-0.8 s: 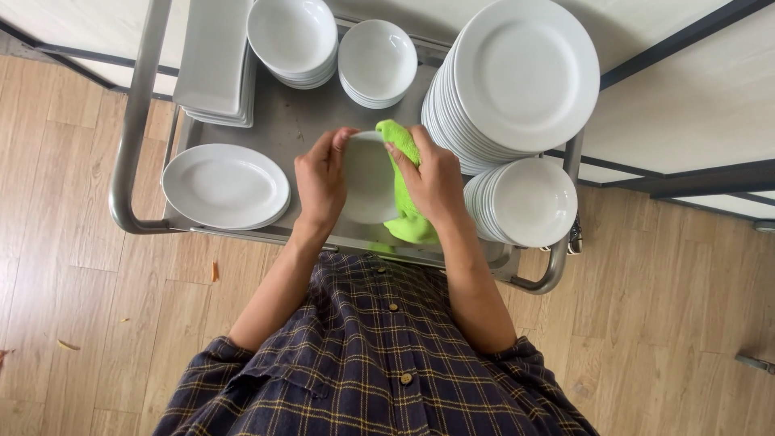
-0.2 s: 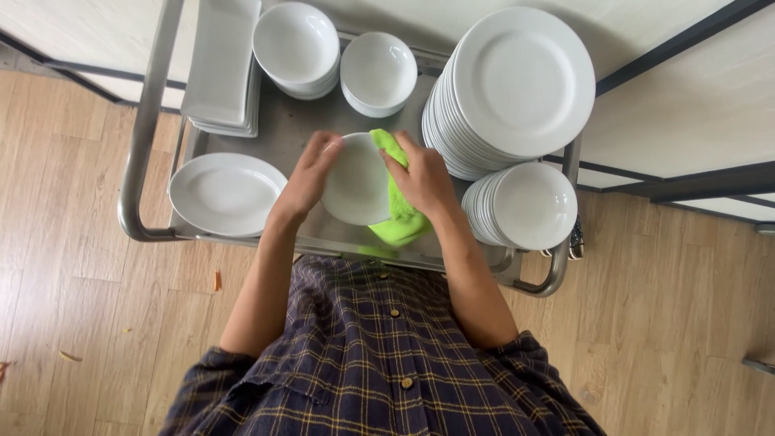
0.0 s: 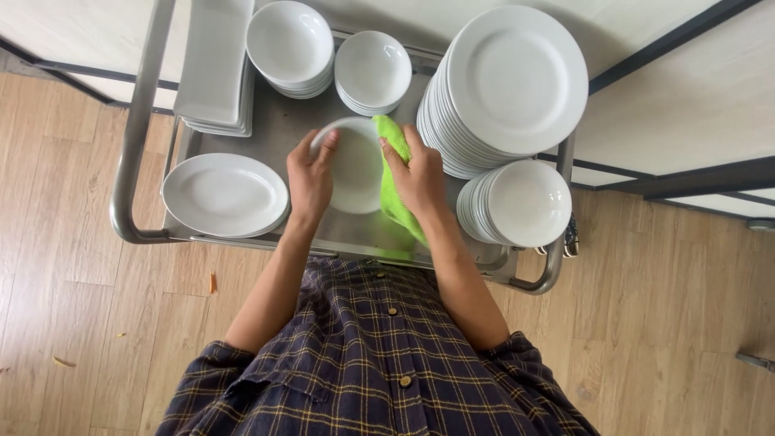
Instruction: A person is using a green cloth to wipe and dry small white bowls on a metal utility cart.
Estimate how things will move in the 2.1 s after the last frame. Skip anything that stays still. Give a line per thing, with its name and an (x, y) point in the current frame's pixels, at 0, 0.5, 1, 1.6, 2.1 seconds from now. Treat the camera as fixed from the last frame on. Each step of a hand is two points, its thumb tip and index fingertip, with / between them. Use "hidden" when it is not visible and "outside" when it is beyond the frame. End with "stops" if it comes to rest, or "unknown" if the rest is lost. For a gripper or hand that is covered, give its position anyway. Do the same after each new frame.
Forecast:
small white bowl: (354, 165) (373, 144) (331, 107) (376, 90) (376, 66)
green cloth: (395, 182) (383, 203) (411, 192) (389, 173) (384, 149)
left hand: (338, 131)/(345, 138) (333, 135)/(338, 137) (287, 107)/(294, 105) (334, 94)/(330, 74) (344, 84)/(330, 61)
right hand: (383, 146)/(392, 146) (405, 149)/(407, 143) (426, 145)/(427, 141) (395, 117)/(403, 104) (399, 92)/(411, 82)

